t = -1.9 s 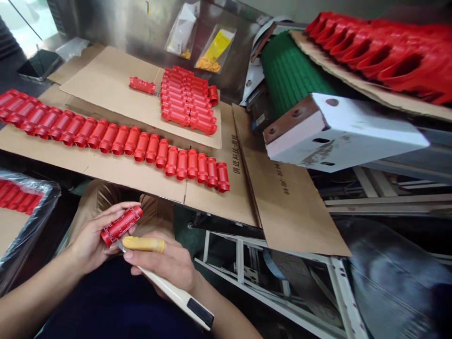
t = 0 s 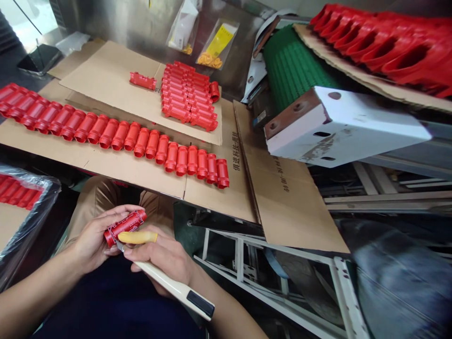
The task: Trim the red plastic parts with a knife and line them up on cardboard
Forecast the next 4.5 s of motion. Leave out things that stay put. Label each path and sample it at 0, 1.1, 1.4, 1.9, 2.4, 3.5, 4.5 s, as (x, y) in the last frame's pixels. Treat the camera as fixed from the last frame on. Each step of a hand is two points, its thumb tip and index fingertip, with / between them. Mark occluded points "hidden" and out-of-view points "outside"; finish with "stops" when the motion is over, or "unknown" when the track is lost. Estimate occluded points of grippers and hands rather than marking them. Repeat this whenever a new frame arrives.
red plastic tube part: (125, 227) (119, 215) stops
cream-handled utility knife: (167, 283) (176, 280) (178, 280) (181, 282) (173, 292) (186, 257) (169, 282)
left hand: (131, 213)/(140, 210) (123, 221)/(106, 207) (121, 218)/(110, 207) (120, 218)/(110, 207) (125, 210)/(116, 203) (120, 214)/(109, 202) (122, 212)/(112, 202)
right hand: (128, 265)/(122, 259) (146, 246)/(141, 234) (147, 248)/(142, 236) (149, 252)/(146, 240) (146, 246)/(140, 241) (154, 237)/(149, 229) (144, 246)/(135, 238)

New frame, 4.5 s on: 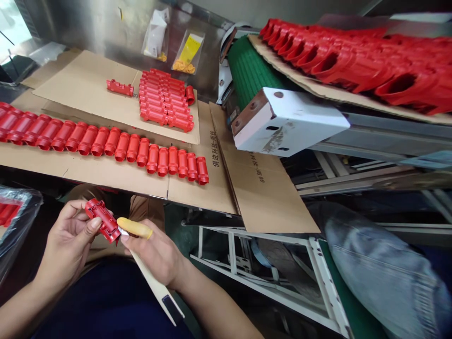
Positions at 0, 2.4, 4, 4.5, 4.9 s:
cream-handled utility knife: (153, 280) (160, 282) (167, 246) (164, 266) (165, 268)
left hand: (103, 216)/(94, 208) (101, 220)/(86, 213) (99, 215)/(89, 208) stops
right hand: (127, 248)/(117, 240) (130, 251)/(124, 238) (136, 237)/(133, 228) (131, 247)/(124, 236) (131, 251)/(124, 238)

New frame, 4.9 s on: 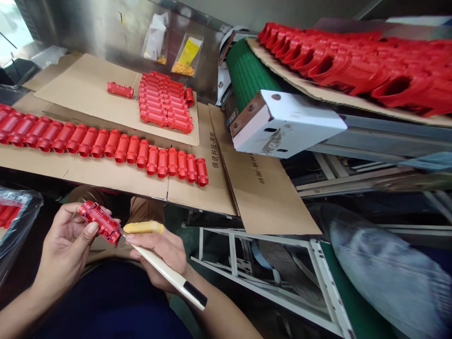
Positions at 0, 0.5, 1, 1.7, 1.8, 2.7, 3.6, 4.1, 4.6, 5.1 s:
red plastic tube part: (100, 221) (102, 222) (104, 221) (104, 222) (104, 223) (109, 226) (113, 234) (100, 228) stops
cream-handled utility knife: (165, 269) (162, 266) (175, 255) (163, 272) (163, 271) (154, 266) (177, 257) (167, 252) (160, 269) (161, 264)
left hand: (99, 218)/(92, 212) (99, 220)/(89, 213) (102, 215)/(96, 209) (103, 220)/(94, 212) (104, 220)/(95, 213) (113, 231)/(105, 226) (109, 226)/(100, 211) (114, 232)/(106, 217) (109, 226)/(101, 216) (108, 227)/(103, 219)
right hand: (130, 252)/(124, 240) (130, 249)/(127, 241) (145, 233)/(141, 225) (131, 252)/(126, 242) (133, 250)/(128, 241) (125, 241)/(118, 232) (146, 229)/(141, 222) (131, 231)/(128, 228) (129, 247)/(123, 233) (129, 243)/(125, 235)

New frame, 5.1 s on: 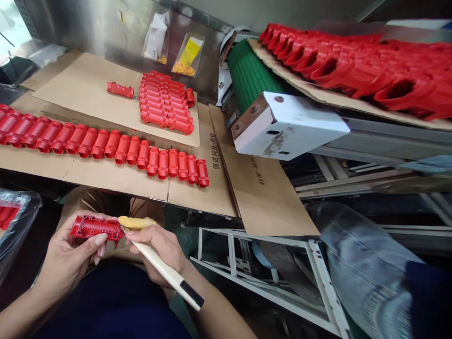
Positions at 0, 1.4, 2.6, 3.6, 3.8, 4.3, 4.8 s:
red plastic tube part: (97, 229) (95, 237) (135, 265) (211, 174) stops
red plastic tube part: (120, 90) (120, 90) (120, 90) (122, 81) (124, 126) (129, 231) (121, 235)
cream-handled utility knife: (162, 268) (162, 282) (191, 246) (296, 250) (227, 221) (171, 240) (162, 274)
left hand: (109, 230)/(103, 222) (115, 239)/(100, 229) (139, 279)/(137, 250) (122, 81)/(116, 87) unknown
right hand: (130, 246)/(125, 239) (131, 252)/(126, 238) (169, 259)/(141, 260) (261, 217)/(231, 209) (209, 204)/(187, 209) (142, 230)/(146, 238) (131, 253)/(128, 256)

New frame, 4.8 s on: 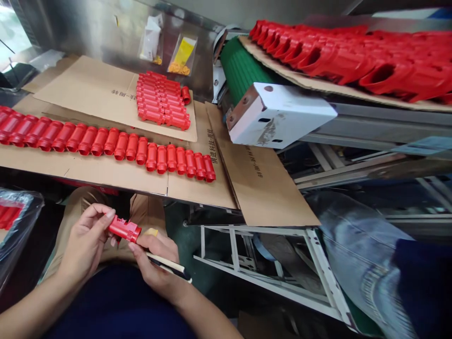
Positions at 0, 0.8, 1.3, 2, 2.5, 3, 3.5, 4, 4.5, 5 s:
red plastic tube part: (123, 228) (113, 223) (113, 222) (113, 223) (115, 221) (114, 227) (114, 228) (114, 242) (106, 224) (106, 225)
cream-handled utility knife: (164, 264) (169, 283) (163, 277) (165, 272) (180, 254) (157, 271) (155, 280) (188, 229) (173, 269) (166, 266)
left hand: (120, 216)/(112, 215) (110, 215)/(113, 203) (113, 214)/(111, 204) (113, 213)/(114, 204) (113, 215)/(108, 208) (123, 235)/(112, 227) (119, 233)/(111, 229) (114, 222)/(122, 216) (114, 224)/(108, 215) (117, 227)/(110, 218)
right hand: (133, 245)/(130, 248) (138, 262)/(130, 249) (129, 261)/(120, 251) (130, 259)/(123, 250) (153, 229)/(149, 220) (130, 245)/(123, 234) (131, 247)/(125, 237) (149, 222)/(143, 223) (139, 245)/(132, 230) (132, 249)/(126, 234)

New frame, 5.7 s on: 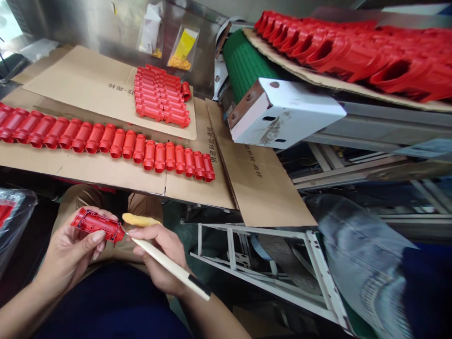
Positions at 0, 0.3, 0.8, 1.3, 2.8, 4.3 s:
red plastic tube part: (98, 226) (102, 221) (108, 227) (102, 222) (102, 219) (107, 225)
cream-handled utility knife: (167, 264) (152, 285) (165, 222) (166, 264) (169, 267) (161, 284)
left hand: (106, 226)/(101, 214) (107, 217)/(98, 201) (111, 225)/(103, 200) (105, 222)/(98, 197) (104, 221)/(98, 198) (105, 219)/(110, 199)
right hand: (132, 248)/(127, 237) (127, 250)/(119, 241) (144, 223)/(136, 220) (131, 249)/(125, 238) (132, 277)/(122, 271) (123, 270)/(113, 259)

